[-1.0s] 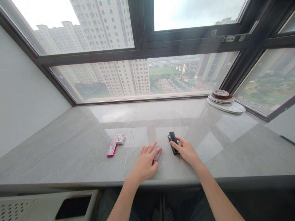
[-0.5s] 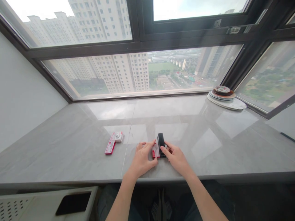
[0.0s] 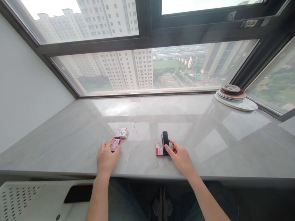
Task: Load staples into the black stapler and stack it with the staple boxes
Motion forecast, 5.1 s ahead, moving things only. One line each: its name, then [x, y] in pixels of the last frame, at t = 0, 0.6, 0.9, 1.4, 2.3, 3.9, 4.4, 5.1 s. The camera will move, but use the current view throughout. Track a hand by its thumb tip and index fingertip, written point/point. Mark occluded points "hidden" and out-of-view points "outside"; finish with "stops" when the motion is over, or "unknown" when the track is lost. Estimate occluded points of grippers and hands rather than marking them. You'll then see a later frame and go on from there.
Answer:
black stapler: [165, 143] [165, 143] [166, 145] [166, 145] [167, 145] [169, 144] [187, 141] [216, 137]
pink staple box: [115, 144] [158, 148] [161, 150] [209, 144] stops
pink staple box: [118, 133] [118, 133] [118, 133] [117, 133] [161, 149] [163, 149] [208, 143] [210, 140]
small white patterned box: [124, 133] [124, 133] [124, 133] [124, 133] [124, 133] [160, 136] [199, 130] [202, 130]
left hand: [118, 145]/[114, 139] [160, 156]/[161, 144] [164, 159]/[165, 145] [120, 131]/[125, 124] [164, 156]/[167, 144] [163, 141]/[161, 144] [206, 135]/[201, 136] [167, 139]/[169, 143]
right hand: [168, 145]/[168, 141] [168, 146]/[168, 142] [168, 148]/[167, 144] [168, 147]/[168, 144] [169, 147]/[167, 144] [169, 157]/[166, 144] unknown

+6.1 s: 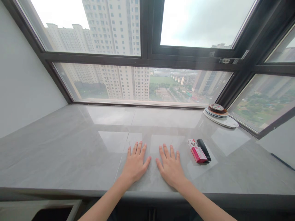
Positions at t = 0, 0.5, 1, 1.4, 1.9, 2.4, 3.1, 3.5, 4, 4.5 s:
black stapler: [205, 150] [205, 150] [205, 150] [205, 150] [205, 150] [168, 153] [168, 156] [168, 156] [169, 159] [152, 156]
pink staple box: [199, 160] [199, 160] [199, 160] [199, 160] [199, 160] [161, 163] [139, 157] [139, 157] [141, 156] [151, 171]
pink staple box: [199, 157] [199, 157] [199, 157] [199, 157] [199, 157] [161, 161] [131, 144] [129, 144] stops
pink staple box: [200, 153] [200, 153] [200, 153] [200, 153] [200, 153] [161, 155] [130, 141] [116, 153] [113, 159] [113, 159]
small white patterned box: [192, 143] [192, 143] [192, 143] [192, 143] [192, 143] [161, 145] [144, 141] stops
left hand: [149, 158]/[148, 145] [150, 158]/[148, 145] [150, 158]/[148, 145] [150, 159]/[148, 146] [150, 159]/[148, 146] [148, 154]/[147, 147] [134, 144]/[130, 137] [121, 152]/[120, 148] [146, 156]/[143, 149] [155, 173]/[156, 161]

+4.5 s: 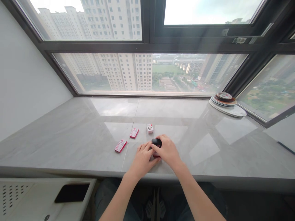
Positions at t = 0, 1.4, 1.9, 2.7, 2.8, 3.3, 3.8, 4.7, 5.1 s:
black stapler: [157, 143] [168, 142] [166, 142] [166, 142] [166, 143] [166, 143] [166, 143] [167, 143] [156, 142]
pink staple box: [156, 156] [164, 154] [160, 154] [156, 154] [156, 154] [158, 154] [159, 152] stops
left hand: [159, 158]/[160, 148] [155, 159]/[155, 153] [154, 159]/[155, 152] [154, 159]/[155, 152] [154, 159]/[155, 151] [153, 158]/[154, 153] [152, 150]/[151, 157] [156, 151]/[157, 146] [157, 151]/[156, 150]
right hand: [154, 144]/[155, 141] [169, 152]/[171, 157] [159, 143]/[158, 145] [155, 142]/[155, 145] [153, 142]/[154, 144] [158, 156]/[158, 158] [169, 154]/[170, 160] [182, 144]/[181, 140] [157, 143]/[158, 139]

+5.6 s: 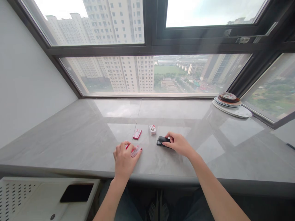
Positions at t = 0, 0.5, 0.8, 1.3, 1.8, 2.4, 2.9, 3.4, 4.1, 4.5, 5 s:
black stapler: [164, 142] [169, 144] [173, 147] [159, 146] [129, 141] [126, 139] stops
pink staple box: [136, 151] [138, 144] hidden hidden hidden hidden hidden [121, 144] stops
pink staple box: [137, 134] [137, 134] [144, 130] [147, 136] hidden hidden [118, 133] stops
pink staple box: [127, 146] hidden hidden hidden hidden hidden [115, 143] stops
small white patterned box: [153, 130] [153, 130] [153, 130] [152, 137] [125, 134] stops
left hand: [140, 150]/[137, 150] [142, 144]/[139, 132] [152, 138]/[149, 127] [151, 146]/[153, 138] [124, 143]/[128, 135] [122, 140]/[125, 133] [134, 145]/[138, 139] [159, 153]/[158, 141] [157, 156]/[157, 144] [157, 155]/[156, 142] [157, 155]/[156, 142]
right hand: [165, 143]/[167, 141] [168, 142]/[166, 136] [169, 143]/[169, 147] [158, 145]/[159, 139] [129, 141]/[129, 137] [127, 140]/[126, 140] [162, 141]/[162, 134] [167, 153]/[167, 142] stops

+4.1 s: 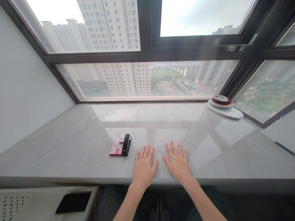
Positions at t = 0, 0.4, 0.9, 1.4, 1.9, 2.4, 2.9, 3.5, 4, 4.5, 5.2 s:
black stapler: [126, 145] [126, 145] [126, 145] [126, 145] [126, 145] [123, 143] [151, 142] [162, 140] [167, 140] stops
pink staple box: [119, 150] [119, 150] [119, 150] [119, 150] [119, 150] [119, 150] [119, 150] [119, 150] [119, 150] [149, 156] [163, 154]
left hand: [156, 159]/[155, 147] [156, 158]/[154, 146] [156, 158]/[154, 145] [155, 158]/[154, 145] [155, 157]/[154, 146] [150, 161]/[153, 150] [149, 157]/[152, 150] [156, 154]/[157, 144] [142, 150]/[142, 142] [148, 159]/[152, 153] [161, 159]/[161, 147]

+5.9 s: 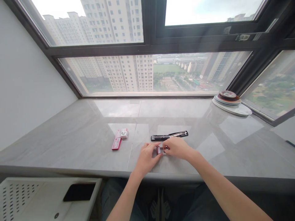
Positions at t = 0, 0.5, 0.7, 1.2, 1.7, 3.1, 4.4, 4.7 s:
black stapler: [169, 136] [169, 136] [169, 136] [170, 137] [171, 141] [172, 139] [168, 146] [168, 146]
pink staple box: [162, 150] [172, 151] [168, 152] [165, 152] stops
pink staple box: [117, 144] [117, 144] [117, 144] [117, 144] [117, 144] [117, 144] [119, 145] [136, 152]
silver strip of staples: hidden [171, 148] [167, 149] [163, 143] hidden hidden hidden hidden
left hand: [160, 155]/[162, 144] [158, 148]/[159, 144] [162, 150]/[164, 148] [159, 145]/[157, 141] [159, 147]/[158, 143] [155, 151]/[165, 143] [123, 147]/[117, 139] [139, 159]/[138, 147]
right hand: [167, 150]/[166, 151] [176, 156]/[175, 148] [171, 156]/[170, 151] [166, 145]/[164, 144] [165, 142]/[163, 140] [171, 138]/[173, 136] [169, 144]/[170, 140] [169, 144]/[170, 141]

